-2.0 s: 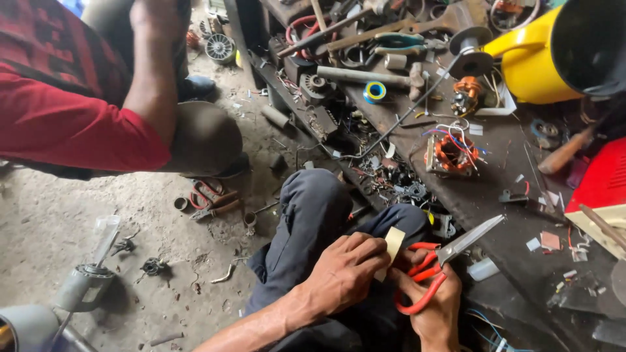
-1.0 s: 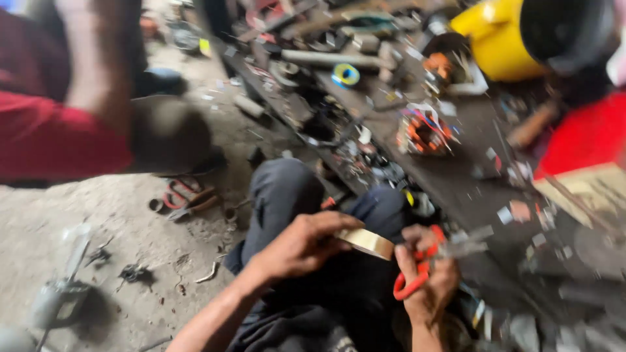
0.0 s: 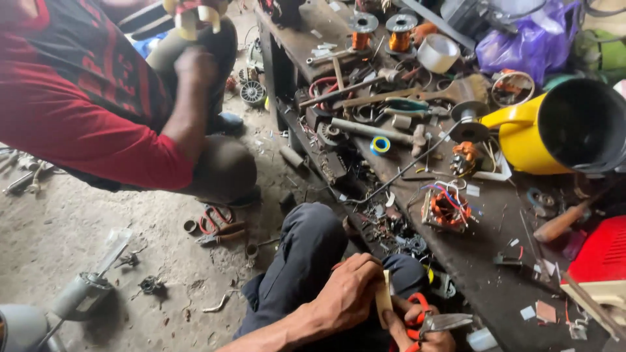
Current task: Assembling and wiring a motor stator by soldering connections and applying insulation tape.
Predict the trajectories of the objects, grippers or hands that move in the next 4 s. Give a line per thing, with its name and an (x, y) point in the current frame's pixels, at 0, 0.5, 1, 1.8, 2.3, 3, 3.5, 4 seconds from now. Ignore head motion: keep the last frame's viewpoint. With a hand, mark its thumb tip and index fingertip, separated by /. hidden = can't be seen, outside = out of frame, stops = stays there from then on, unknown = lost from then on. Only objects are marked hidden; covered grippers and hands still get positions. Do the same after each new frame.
masking tape roll: (383, 296) (395, 287) (516, 263) outside (599, 343) stops
red-handled scissors: (425, 324) (428, 322) outside outside outside (365, 351) stops
small piece of masking tape: hidden hidden hidden hidden outside (440, 300) (470, 250) (469, 257)
left hand: (378, 287)/(382, 280) (395, 279)/(399, 273) (480, 270)/(483, 269) outside outside (444, 303)/(447, 295) (442, 205)/(439, 206) (461, 240)/(463, 234)
right hand: (388, 320)/(407, 324) (391, 319)/(390, 305) outside outside outside (434, 302)/(437, 297) (467, 250)/(465, 253) (464, 258)/(463, 260)

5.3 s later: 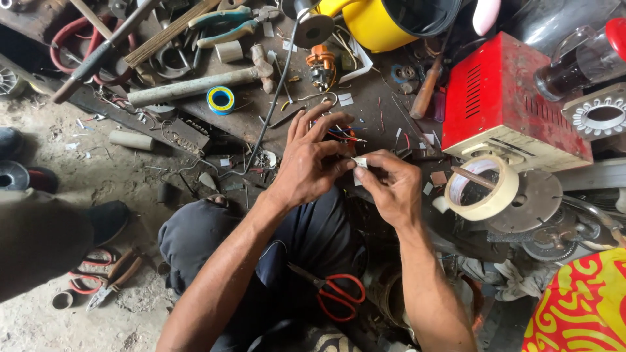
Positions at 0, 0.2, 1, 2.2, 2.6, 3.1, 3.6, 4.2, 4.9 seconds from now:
small piece of masking tape: (360, 165) (359, 163) (357, 174) (364, 145) (356, 159) (356, 163) (363, 153) (362, 158) (348, 169)
left hand: (356, 165)/(351, 158) (355, 166)/(349, 160) (353, 167)/(352, 161) (343, 157)/(345, 150) (343, 159)/(349, 151) (344, 159)/(348, 154) (343, 164)/(349, 149) (352, 167)/(351, 159) (349, 166)/(346, 159)
right hand: (354, 170)/(355, 161) (358, 168)/(357, 161) (364, 165)/(362, 165) (365, 156)/(371, 150) (362, 159)/(364, 155) (379, 157)/(370, 150) (367, 162)/(372, 154) (360, 166)/(363, 163) (366, 160)/(356, 153)

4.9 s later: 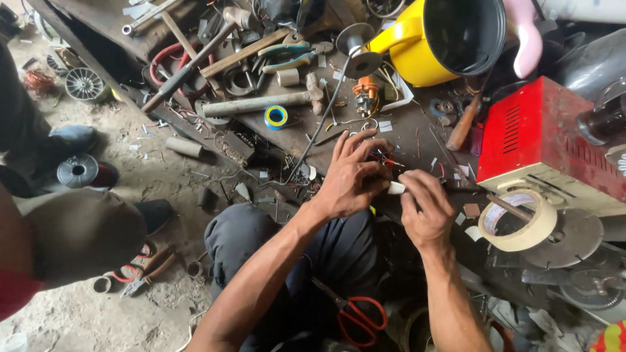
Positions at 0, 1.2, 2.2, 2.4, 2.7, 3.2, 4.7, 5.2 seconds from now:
small piece of masking tape: (396, 188) (400, 189) (399, 189) (361, 151) stops
black plastic bag of motor parts: (281, 14) (281, 14) (281, 14) (281, 14) (281, 14) outside outside outside
left hand: (389, 187)/(387, 180) (388, 189)/(386, 182) (389, 187)/(390, 180) (390, 189)/(391, 180) (386, 203)/(392, 175) (315, 37)/(314, 14) outside outside
right hand: (407, 184)/(398, 176) (393, 187)/(398, 178) (393, 193)/(399, 183) (401, 204)/(410, 187) (385, 263)/(387, 251) (363, 287)/(361, 281) unknown

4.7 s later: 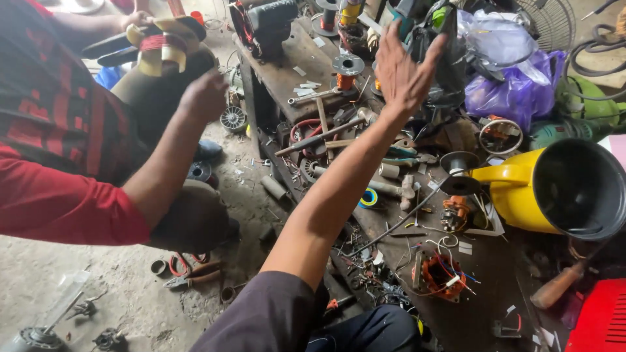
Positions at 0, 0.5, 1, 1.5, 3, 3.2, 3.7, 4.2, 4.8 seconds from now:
black plastic bag of motor parts: (438, 70) (422, 77) (408, 95) (402, 97) (416, 119) (416, 118) (409, 122) (421, 131) (427, 137)
left hand: (440, 44)/(397, 20) (423, 88)/(418, 81) (407, 134)/(401, 122) (365, 118)/(370, 120) (380, 130)/(348, 94) (380, 132)/(348, 94) (377, 133)/(343, 101) (396, 132)/(388, 108) (395, 134)/(396, 112)

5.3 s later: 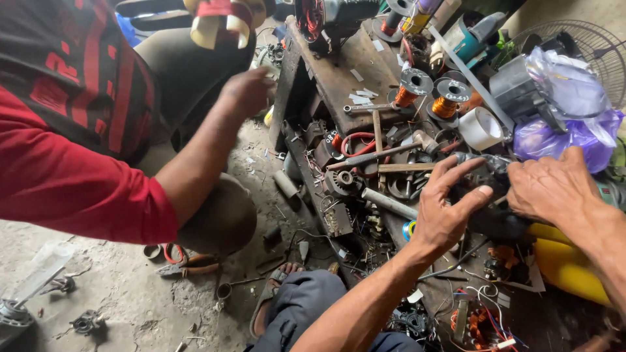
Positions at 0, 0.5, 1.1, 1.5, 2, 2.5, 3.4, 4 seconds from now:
black plastic bag of motor parts: (489, 193) (552, 221) (514, 242) (456, 214) (459, 229) (489, 226) (507, 230) (536, 248)
left hand: (486, 195)/(482, 164) (485, 191)/(483, 157) (483, 206)/(485, 189) (503, 260)/(514, 255) (464, 227)/(480, 228) (420, 210)/(439, 216) (453, 183)/(493, 199) (475, 196)/(488, 195)
right hand: (521, 180)/(531, 182) (601, 217)/(594, 207) (589, 241)/(577, 224) (585, 258)/(575, 205) (561, 278)/(552, 236) (611, 265)/(600, 233) (501, 313)/(513, 300) (614, 238)/(598, 233)

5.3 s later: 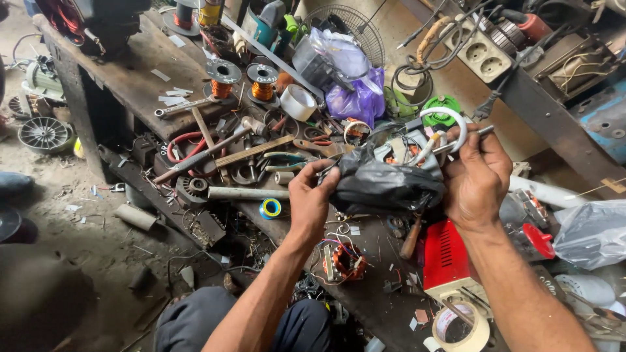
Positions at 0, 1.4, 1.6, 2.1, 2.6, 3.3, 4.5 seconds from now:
black plastic bag of motor parts: (389, 178) (438, 167) (425, 176) (444, 195) stops
left hand: (340, 170)/(338, 157) (346, 171)/(345, 142) (355, 177)/(353, 154) (347, 176)/(349, 154) (410, 278)/(403, 289) (425, 346)/(423, 349) (346, 324)/(347, 336)
right hand: (474, 132)/(465, 128) (424, 176)/(444, 136) (412, 189)/(425, 157) (481, 197)/(486, 163) outside outside outside

